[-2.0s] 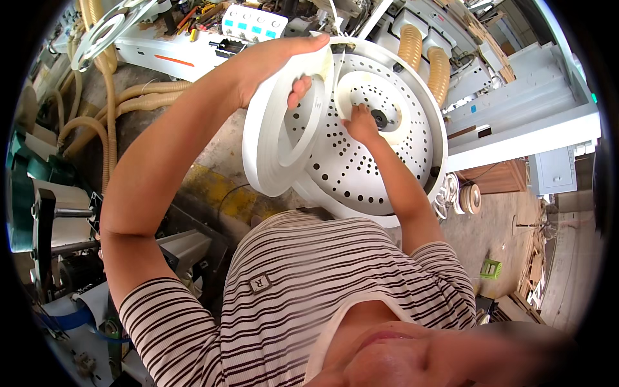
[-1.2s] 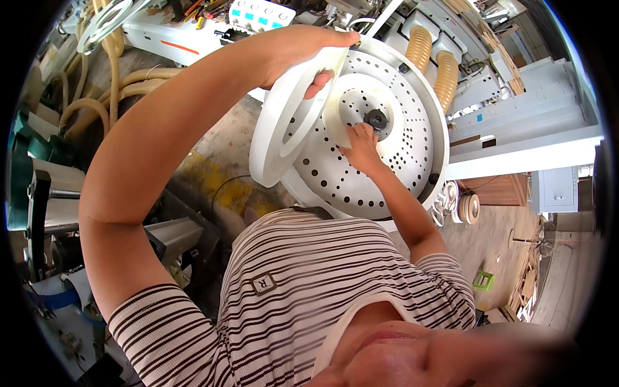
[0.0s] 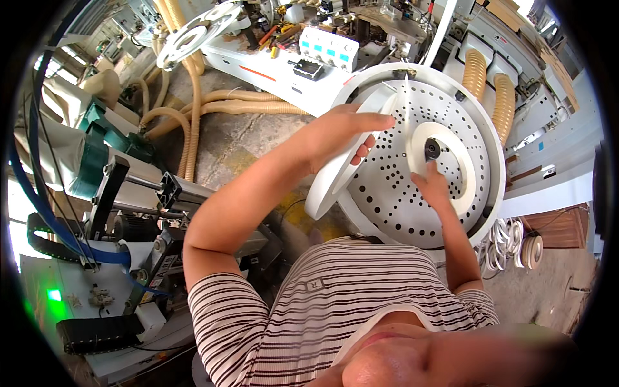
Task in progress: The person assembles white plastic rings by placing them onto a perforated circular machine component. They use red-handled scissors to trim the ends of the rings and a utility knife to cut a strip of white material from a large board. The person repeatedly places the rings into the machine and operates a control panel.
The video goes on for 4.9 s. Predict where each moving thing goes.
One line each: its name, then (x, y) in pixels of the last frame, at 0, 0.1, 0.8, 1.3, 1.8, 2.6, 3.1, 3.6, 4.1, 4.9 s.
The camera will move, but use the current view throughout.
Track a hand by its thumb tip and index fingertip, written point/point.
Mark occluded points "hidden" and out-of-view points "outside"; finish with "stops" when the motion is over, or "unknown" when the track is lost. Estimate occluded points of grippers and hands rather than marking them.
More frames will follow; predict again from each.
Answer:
white edge banding roll: (350, 155) (348, 160) (247, 145) (276, 160) (486, 278) (518, 300) (523, 309) (543, 323) (564, 303) (587, 260)
cream edge banding roll: (442, 166) (447, 167) (497, 189) (514, 323) outside (488, 377) (483, 379) (487, 371) hidden hidden
left hand: (394, 119)/(385, 132) (384, 125)/(378, 135) (239, 135)/(262, 119) (312, 146)/(325, 143) (508, 262)/(498, 262) (517, 298)/(517, 295) (526, 306)/(523, 306) (543, 323)/(543, 322) (562, 307)/(562, 304) (589, 257)/(587, 256)
right hand: (414, 176)/(428, 168) (429, 173)/(439, 167) (533, 287)/(526, 242) (502, 354)/(509, 298) (470, 378)/(467, 368) (489, 374)/(482, 373) (483, 377)/(478, 376) (496, 352)/(496, 353) (496, 353)/(496, 353) (569, 279)/(568, 280)

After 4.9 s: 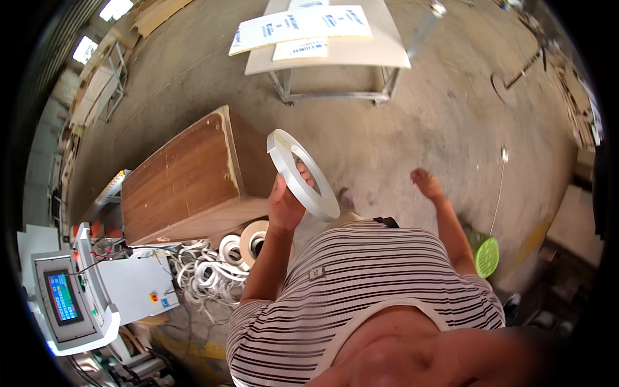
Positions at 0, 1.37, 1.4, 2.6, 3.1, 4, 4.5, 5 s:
white edge banding roll: (303, 175) (230, 65) (231, 66) (236, 61) (237, 62) (260, 45) (384, 173) (433, 267)
left hand: (279, 176)/(296, 162) (230, 61)/(227, 65) (232, 62)/(229, 66) (235, 59)/(236, 62) (235, 61)/(235, 63) (279, 38)/(263, 47) (383, 160)/(378, 170) (438, 254)/(433, 251)
right hand: (413, 178)/(414, 179) (342, 58)/(344, 57) (340, 58)/(343, 55) (252, 53)/(244, 51) (255, 51)/(248, 48) (276, 54)/(274, 57) (341, 111)/(340, 111) (319, 214)/(318, 213)

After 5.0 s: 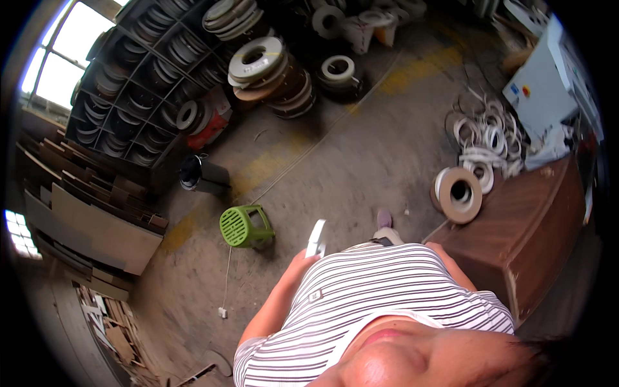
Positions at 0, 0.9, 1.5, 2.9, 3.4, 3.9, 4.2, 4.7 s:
white edge banding roll: (316, 240) (222, 152) (191, 118) (194, 45) (191, 29) (222, 4) stops
loose coil of white edge banding: hidden (217, 8) (217, 8) (197, 45) (219, 17) (219, 12) (215, 16) (213, 36)
left hand: (317, 256)/(320, 254) (222, 165)/(230, 166) (187, 129)/(195, 131) (193, 50)/(205, 50) (192, 41)/(196, 33) (221, 16)/(222, 7) (215, 19)/(222, 23) (216, 29)/(222, 31)
right hand: (422, 249)/(423, 249) (300, 114)/(305, 114) (219, 30)/(218, 23) (193, 48)/(201, 48) (223, 11)/(224, 12) (220, 14)/(219, 12) (214, 21)/(213, 17) (215, 39)/(214, 34)

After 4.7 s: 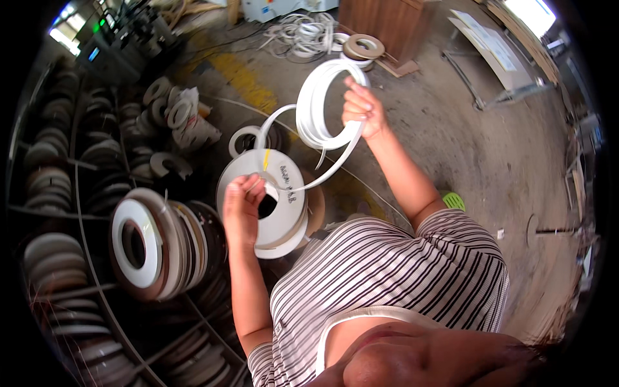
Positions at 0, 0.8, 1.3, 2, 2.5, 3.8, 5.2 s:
loose coil of white edge banding: (332, 106) (411, 92) (411, 57) (478, 56) (512, 45) (499, 33) (490, 13)
left hand: (246, 183)/(250, 175) (386, 97)/(391, 98) (397, 66)/(398, 64) (419, 16)/(419, 19) (445, 3)/(447, 7) (446, 9)/(442, 9) outside
right hand: (356, 86)/(348, 82) (389, 91)/(383, 80) (403, 57)/(401, 49) (483, 61)/(479, 61) (518, 63)/(517, 63) (495, 37)/(497, 37) (495, 24)/(494, 23)

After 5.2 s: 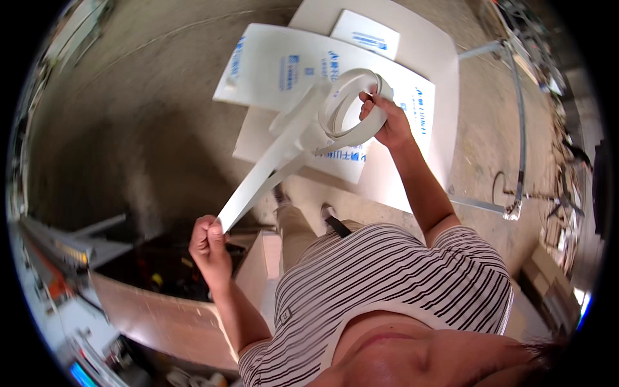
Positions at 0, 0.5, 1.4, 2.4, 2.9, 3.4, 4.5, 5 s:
loose coil of white edge banding: (353, 106) (286, 376) outside outside outside (84, 353) (81, 348) (80, 347)
left hand: (214, 223)/(218, 230) outside outside outside outside (107, 379)/(105, 377) (90, 357)/(90, 358) (86, 351)/(86, 352)
right hand: (375, 96)/(370, 91) (311, 365)/(309, 363) outside outside outside (84, 339)/(83, 334) (90, 353)/(90, 352) (81, 348)/(81, 345)

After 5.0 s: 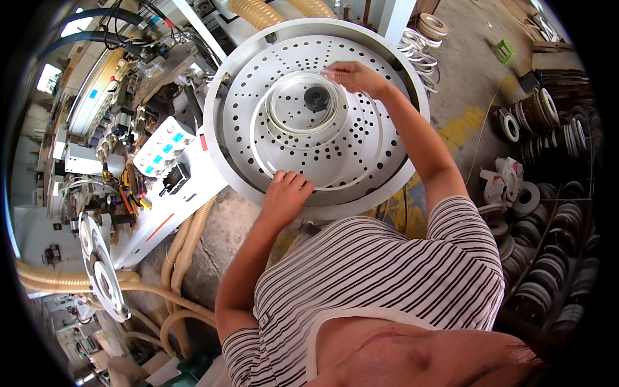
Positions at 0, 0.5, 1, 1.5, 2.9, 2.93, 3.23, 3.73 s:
loose coil of white edge banding: (305, 106) (305, 104) (313, 99) (329, 99) (304, 87) (299, 87) (286, 80) (248, 73)
left hand: (303, 191)/(307, 187) (282, 175)/(286, 173) (241, 132)/(243, 126) (205, 131)/(206, 121) (171, 96)/(169, 97) (169, 96)/(166, 98) (142, 105)/(138, 98) (125, 115)/(122, 112)
right hand: (328, 69)/(323, 71) (376, 85)/(376, 83) (254, 141)/(249, 135) (271, 101)/(259, 86) (205, 94)/(201, 88) (201, 92)/(196, 87) (198, 67)/(192, 65) (176, 64)/(179, 61)

